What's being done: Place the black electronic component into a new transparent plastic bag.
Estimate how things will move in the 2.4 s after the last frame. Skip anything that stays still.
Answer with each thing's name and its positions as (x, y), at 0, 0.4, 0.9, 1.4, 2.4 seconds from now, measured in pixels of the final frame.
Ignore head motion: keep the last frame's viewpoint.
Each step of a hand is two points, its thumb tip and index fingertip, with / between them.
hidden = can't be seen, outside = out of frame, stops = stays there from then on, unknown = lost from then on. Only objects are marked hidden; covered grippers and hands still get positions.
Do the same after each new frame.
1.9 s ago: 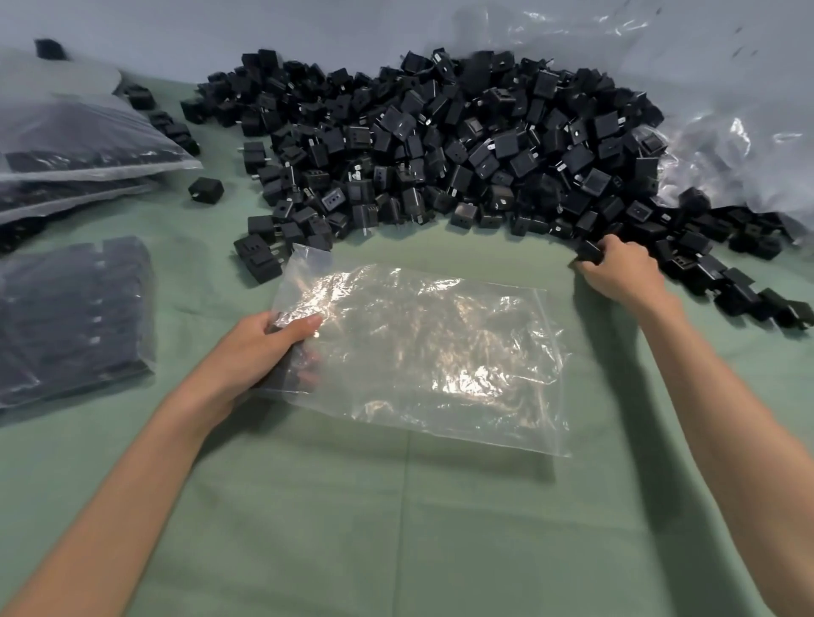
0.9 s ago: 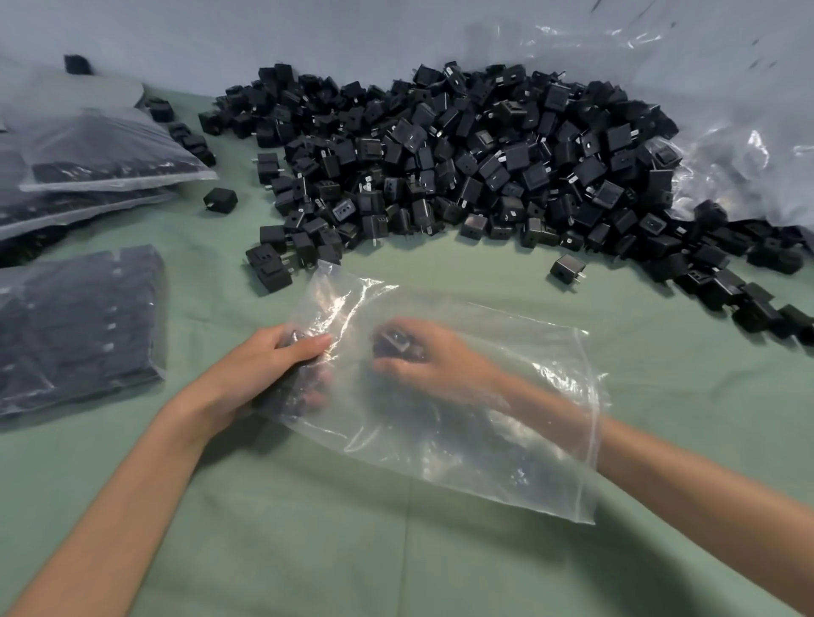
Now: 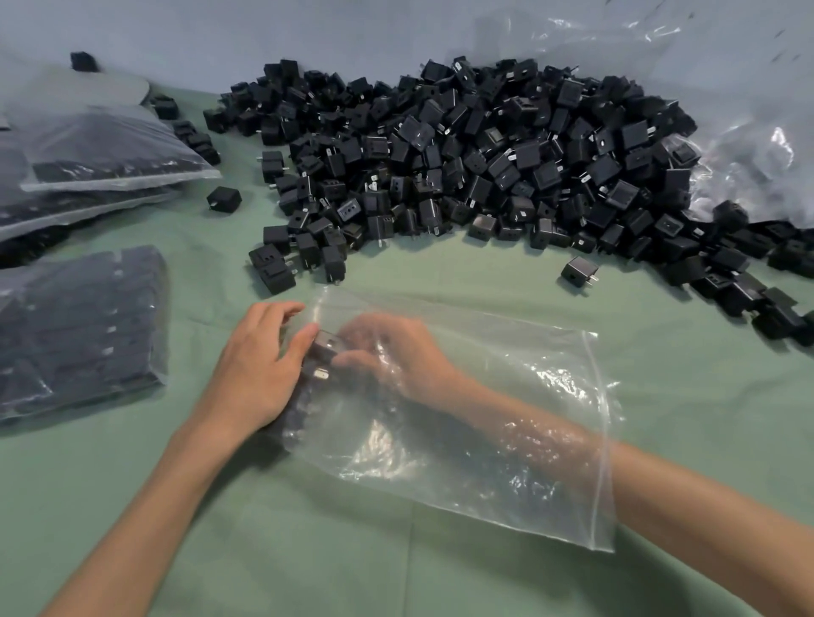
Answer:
transparent zip bag: (452, 417) (454, 418) (444, 420) (443, 386) (440, 387)
black plug adapter: (579, 271) (579, 271) (579, 271) (579, 271) (443, 347)
left hand: (311, 321)/(304, 304) (313, 325)/(324, 297) (324, 337)/(325, 291) (337, 351)/(319, 286) (342, 354)/(317, 280)
right hand: (337, 350)/(340, 341) (334, 335)/(327, 325) (329, 367)/(315, 362) (579, 301)/(565, 293) (430, 366)/(421, 305)

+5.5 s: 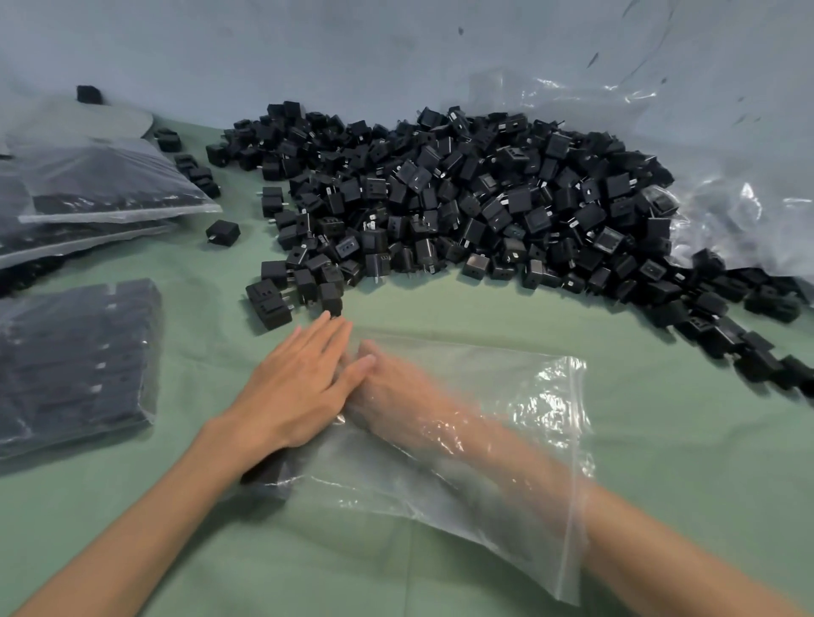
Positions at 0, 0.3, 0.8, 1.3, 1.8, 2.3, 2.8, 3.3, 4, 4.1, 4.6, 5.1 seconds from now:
transparent zip bag: (439, 445) (435, 430) (428, 433) (426, 436) (423, 434) (427, 436) (415, 424) (424, 422) (420, 418) (422, 415) (423, 419) (418, 425)
black plug adapter: (346, 392) (336, 387) (319, 379) (302, 370) stops
black plug adapter: hidden hidden (567, 275) (573, 286) (554, 431) (553, 425) (406, 401) (383, 384) (358, 358) (342, 348) (319, 348) (309, 354)
left hand: (367, 356)/(349, 310) (371, 363)/(349, 306) (359, 357)/(348, 310) (313, 308)/(308, 278) (314, 334)/(276, 363) (315, 332)/(287, 361) (314, 332)/(286, 361) (315, 330)/(294, 361) (310, 327)/(287, 357) (310, 327)/(288, 358) (310, 324)/(290, 357) (304, 322)/(286, 348)
right hand: (352, 386)/(352, 382) (575, 352)/(565, 354) (553, 290)/(560, 268) (555, 291)/(580, 280) (550, 462)/(521, 438) (573, 438)/(524, 396) (410, 405)/(406, 402) (381, 382)/(363, 389) (357, 359)/(350, 334) (359, 349)/(345, 325) (341, 360)/(326, 339) (333, 368)/(304, 340)

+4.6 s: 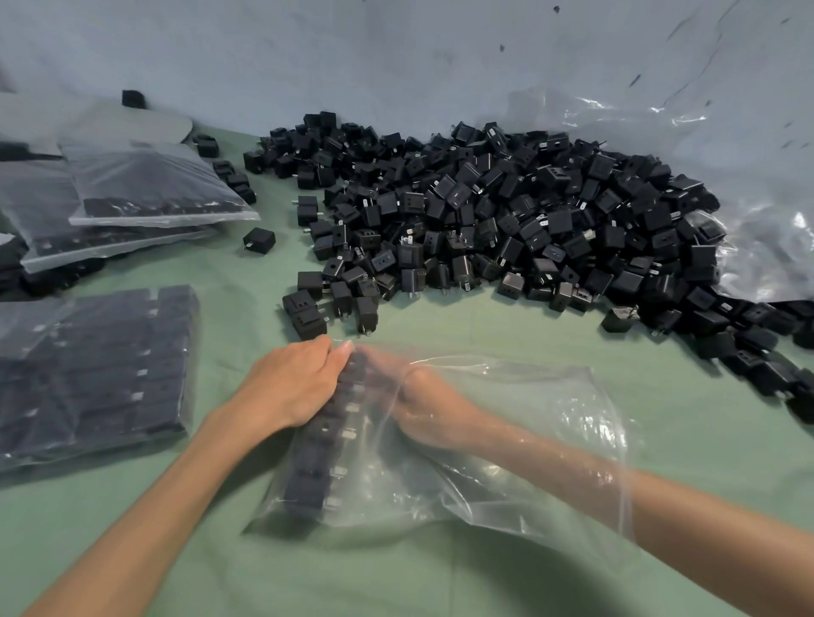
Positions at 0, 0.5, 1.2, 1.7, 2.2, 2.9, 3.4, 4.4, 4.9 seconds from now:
transparent zip bag: (458, 443) (451, 449) (453, 459) (454, 456) (458, 460) (468, 466) (466, 472) (458, 465) (458, 465)
black plug adapter: (619, 319) (619, 319) (619, 319) (614, 326) (646, 479) (390, 402) (389, 370) (369, 354) (354, 350)
left hand: (346, 338)/(324, 371) (340, 335)/(320, 361) (346, 339)/(321, 347) (343, 340)/(320, 354) (343, 341)/(324, 357) (346, 344)/(329, 357) (369, 353)/(359, 357) (364, 356)/(359, 340) (343, 338)/(329, 338)
right hand: (378, 378)/(362, 355) (370, 386)/(341, 355) (510, 529)/(476, 431) (600, 335)/(596, 320) (621, 490)/(598, 459) (384, 412)/(372, 387) (388, 375)/(376, 358) (396, 368)/(375, 377) (385, 379)/(365, 360)

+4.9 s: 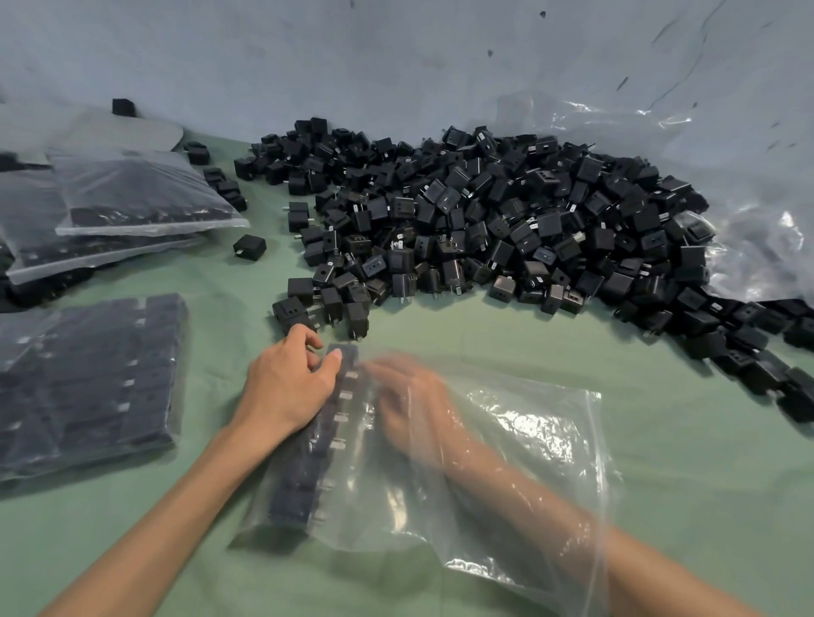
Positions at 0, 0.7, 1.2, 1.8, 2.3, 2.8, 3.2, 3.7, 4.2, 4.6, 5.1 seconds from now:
black plug adapter: (552, 299) (552, 299) (552, 299) (554, 304) (551, 524) (422, 426) (346, 520) (344, 526) (339, 527) (343, 536) (343, 536)
left hand: (334, 344)/(320, 344) (371, 368)/(367, 329) (373, 369)/(366, 326) (375, 371)/(367, 328) (377, 372)/(366, 328) (375, 368)/(370, 332) (378, 367)/(371, 331) (379, 370)/(370, 335) (380, 371)/(373, 337) (379, 372)/(372, 334) (384, 390)/(377, 335)
right hand: (377, 385)/(356, 366) (412, 418)/(383, 395) (555, 314)/(555, 288) (550, 307)/(550, 286) (550, 493)/(521, 471) (416, 434)/(401, 410) (359, 509)/(330, 480) (346, 522)/(343, 521) (366, 504)/(354, 480) (623, 411)/(512, 477) (622, 562)/(605, 567)

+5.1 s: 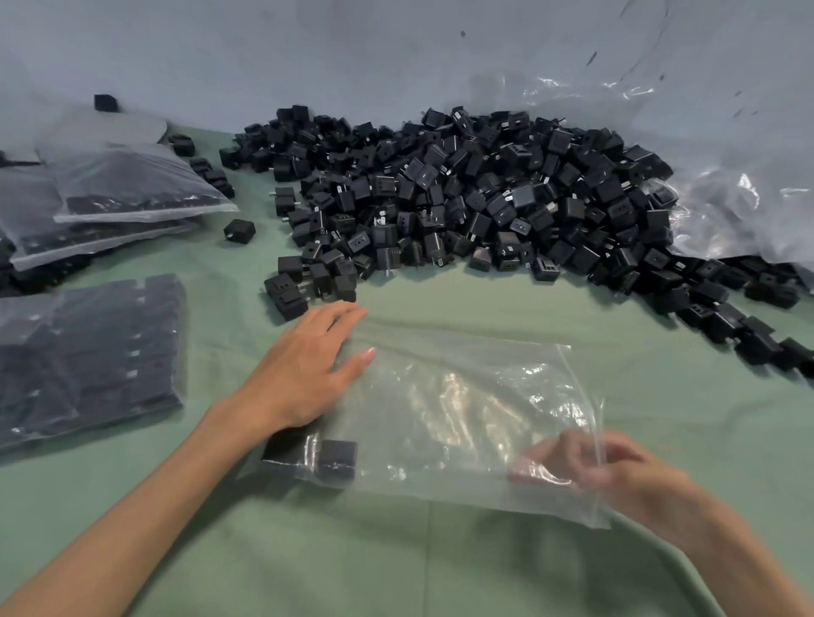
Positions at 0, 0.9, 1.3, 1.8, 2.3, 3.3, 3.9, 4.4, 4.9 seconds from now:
black plug adapter: (544, 268) (575, 307) (561, 437) (354, 429) (351, 434) hidden hidden hidden (330, 439)
black plug adapter: hidden hidden (564, 282) (564, 282) (564, 282) (568, 279) (540, 411) (368, 399) (344, 406)
left hand: (370, 348)/(363, 302) (358, 364)/(344, 308) (352, 368)/(341, 313) (348, 366)/(343, 311) (356, 374)/(342, 312) (366, 378)/(343, 313) (361, 373)/(343, 312) (349, 362)/(347, 313) (341, 347)/(350, 311)
right hand: (577, 471)/(564, 477) (575, 288)/(554, 299) (555, 432)/(511, 394) (359, 432)/(343, 392) (345, 430)/(345, 421) (545, 298)/(562, 275) (550, 415)/(521, 396) (367, 403)/(359, 390) (356, 420)/(347, 412)

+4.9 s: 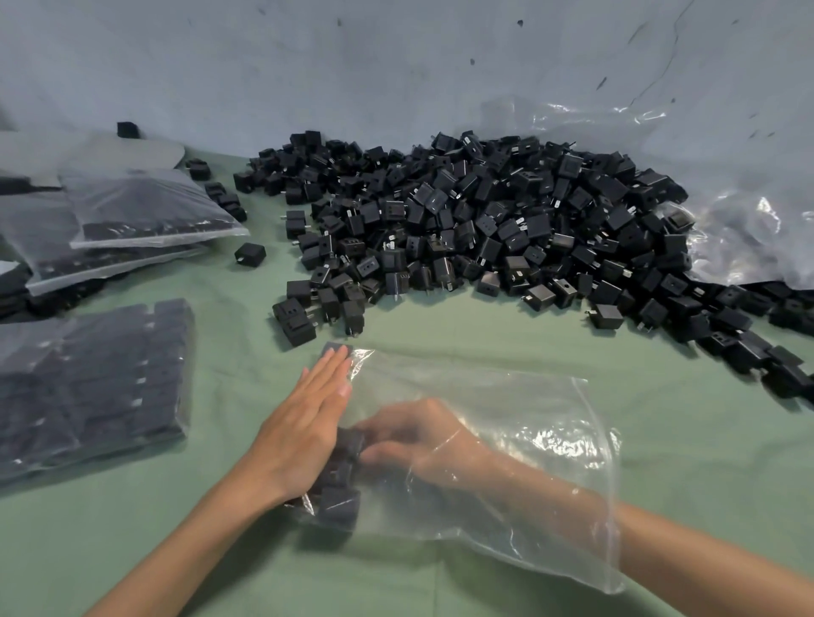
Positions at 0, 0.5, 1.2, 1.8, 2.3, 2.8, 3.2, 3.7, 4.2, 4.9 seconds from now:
black plug adapter: (605, 317) (605, 317) (620, 350) (411, 403) (361, 413) (361, 417) stops
black plug adapter: (538, 298) (538, 298) (538, 298) (538, 298) (538, 298) (538, 298) (538, 298) (576, 323) (474, 439) (361, 397)
left hand: (347, 377)/(357, 340) (362, 396)/(344, 338) (358, 397)/(345, 339) (349, 387)/(347, 335) (348, 390)/(348, 336) (361, 413)/(345, 344) unknown
right hand: (361, 454)/(352, 445) (405, 458)/(377, 432) (607, 336)/(599, 342) (398, 410)/(383, 392) (364, 411)/(346, 402) (375, 422)/(355, 397) (594, 302)/(577, 298) (573, 317)/(570, 311) (471, 423)/(450, 403) (366, 391)/(369, 387)

